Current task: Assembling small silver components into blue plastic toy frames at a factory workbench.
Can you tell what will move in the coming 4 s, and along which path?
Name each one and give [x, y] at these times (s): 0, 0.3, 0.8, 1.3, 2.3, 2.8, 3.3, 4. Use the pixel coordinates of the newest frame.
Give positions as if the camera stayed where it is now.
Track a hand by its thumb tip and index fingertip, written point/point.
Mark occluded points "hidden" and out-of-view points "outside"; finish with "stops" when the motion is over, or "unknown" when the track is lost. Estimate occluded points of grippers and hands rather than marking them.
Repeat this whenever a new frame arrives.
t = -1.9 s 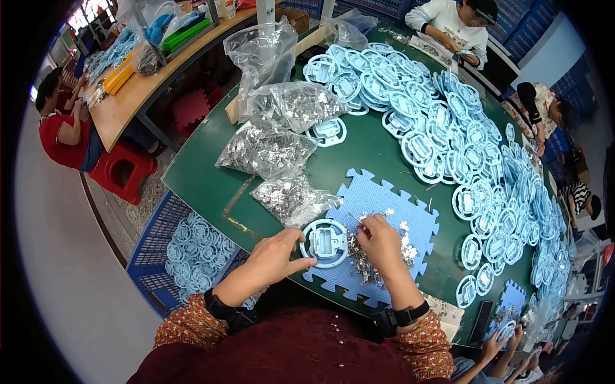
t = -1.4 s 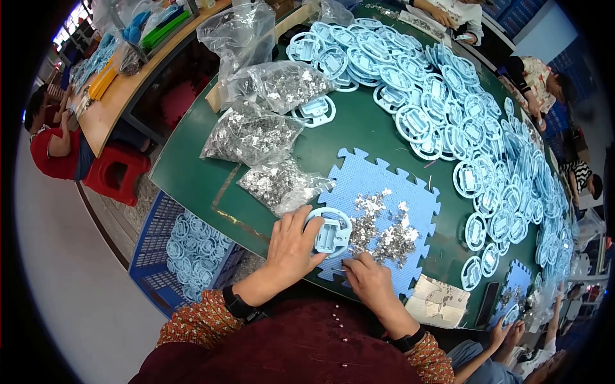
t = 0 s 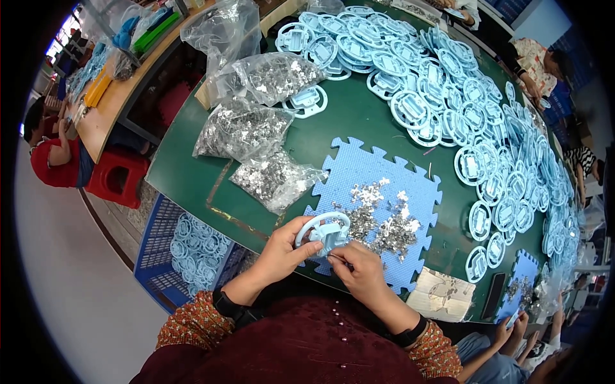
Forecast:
thin metal pick tool: [339, 257] [336, 255] [331, 253] [353, 234] [388, 200] [381, 220] [380, 221] [359, 245]
right hand: [330, 260]/[333, 254] [328, 258]/[330, 252] [326, 256]/[326, 249] [332, 255]/[334, 250] [391, 210]/[393, 203] [389, 232]/[388, 222] [389, 226]/[390, 224] [337, 256]/[347, 247]

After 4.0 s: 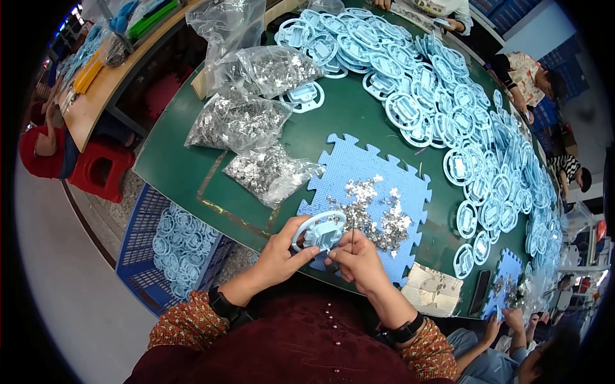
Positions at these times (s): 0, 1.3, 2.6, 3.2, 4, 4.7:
light blue round plastic toy frame: [319, 231] [319, 233] [319, 234] [319, 234] [208, 249] hidden
thin metal pick tool: [353, 240] [336, 248] [330, 248] [325, 252] [363, 251] hidden
left hand: [318, 251]/[313, 218] [319, 257]/[309, 221] [317, 256]/[310, 222] [317, 255]/[309, 222] [205, 264]/[206, 229] [312, 219]/[308, 200]
right hand: [331, 251]/[341, 242] [348, 275]/[344, 251] [345, 278]/[335, 253] [341, 280]/[332, 257] [363, 256]/[366, 249] [483, 172]/[484, 168]

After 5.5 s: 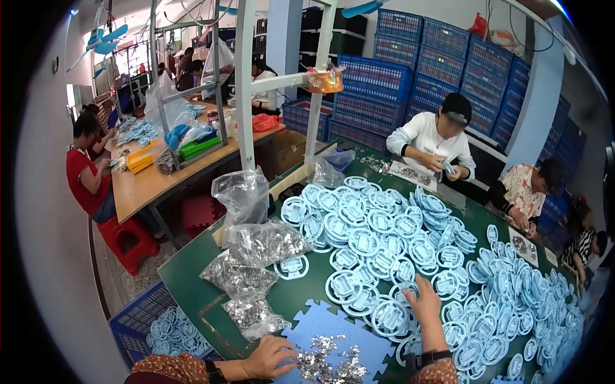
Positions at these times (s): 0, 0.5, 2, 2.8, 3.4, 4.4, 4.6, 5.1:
clear plastic bag with a black item inside: [241, 198] [241, 198] [241, 198] [241, 198] [241, 198] [267, 165] [285, 158] [287, 145]
heap of light blue plastic toy frames: [384, 245] [387, 247] [382, 267] [389, 273] stops
left hand: [297, 365]/[298, 354] [346, 208]/[341, 194] [344, 224]/[336, 202] [352, 279]/[355, 253] [269, 357]/[271, 348] [261, 155]/[261, 158] [274, 148]/[275, 151] [284, 144]/[281, 147]
right hand: [409, 295]/[422, 279] outside/[408, 376] outside/[405, 382] [404, 381]/[410, 374] [407, 379]/[412, 373] outside/[410, 378] stops

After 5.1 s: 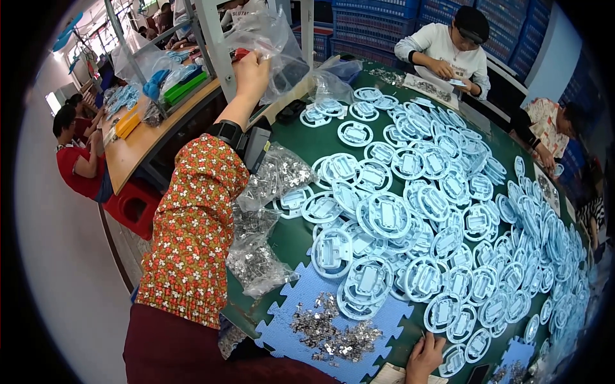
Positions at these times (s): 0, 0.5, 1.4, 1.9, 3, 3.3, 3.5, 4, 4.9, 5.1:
clear plastic bag with a black item inside: [269, 56] [286, 36] [280, 78] [248, 58] [123, 157] [118, 164] [144, 144] [206, 152] [207, 139] [221, 147]
left hand: [268, 57]/[265, 62] [284, 52]/[279, 50] [271, 85]/[273, 82] [224, 63]/[228, 64] [120, 154]/[127, 146] [119, 160]/[125, 153] [144, 142]/[152, 137] [210, 181]/[208, 167] [213, 158]/[190, 136] [219, 159]/[206, 148]
right hand: [423, 341]/[429, 334] [422, 342]/[429, 335] [421, 337]/[428, 328] [423, 336]/[430, 328] [426, 332]/[435, 322] [426, 334]/[435, 324] [426, 336]/[436, 324] [426, 336]/[434, 326] [423, 335]/[428, 329] [422, 334]/[428, 328]

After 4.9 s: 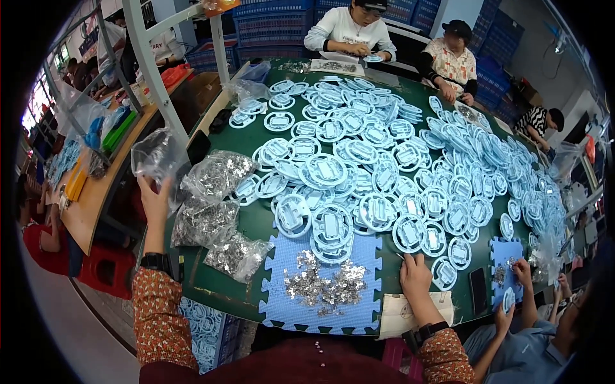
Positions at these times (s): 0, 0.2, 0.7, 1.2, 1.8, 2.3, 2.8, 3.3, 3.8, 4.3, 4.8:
light blue round plastic toy frame: [293, 215] [293, 215] [293, 215] [293, 215] [291, 216] [250, 268] [269, 290] [308, 294] [325, 304] [327, 292] [321, 293]
thin metal pick tool: [400, 255] [397, 254] [398, 256] [411, 260] [360, 258] [311, 254] [341, 263] [379, 273] hidden hidden hidden
clear plastic bag with a black item inside: [160, 163] [171, 170] [172, 185] [162, 186] stops
light blue round plastic toy frame: [332, 225] [332, 225] [332, 225] [332, 225] [338, 217] [349, 214] stops
left hand: [168, 180]/[143, 168] [172, 182]/[157, 177] [175, 190]/[171, 187] [167, 196]/[153, 171] [299, 234]/[293, 200] [237, 281]/[244, 253] [268, 303]/[273, 274] [299, 296]/[310, 279] [322, 320]/[322, 277] [306, 301]/[319, 279] [314, 304]/[305, 268]
right hand: [405, 264]/[406, 256] [403, 263]/[405, 255] [403, 263]/[405, 255] [411, 264]/[414, 255] [328, 238]/[335, 215] [318, 261]/[314, 255] [324, 257]/[327, 253] [351, 284]/[352, 270] [338, 298]/[340, 291] [348, 290]/[351, 286] [336, 291]/[337, 282]

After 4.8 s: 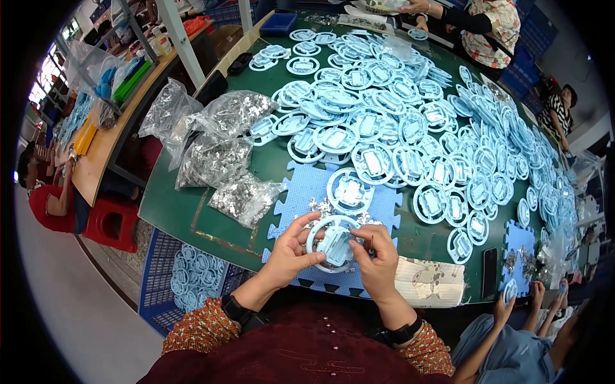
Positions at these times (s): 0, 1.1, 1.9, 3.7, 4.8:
light blue round plastic toy frame: [334, 244] [333, 248] [336, 245] [310, 241] [309, 241]
left hand: [325, 256]/[319, 215] [328, 261]/[327, 215] [330, 260]/[327, 212] [305, 234]/[305, 229] [305, 230]/[303, 227]
right hand: [351, 244]/[353, 234] [348, 245]/[351, 236] [350, 244]/[358, 233] [323, 261]/[328, 241] [323, 261]/[328, 241]

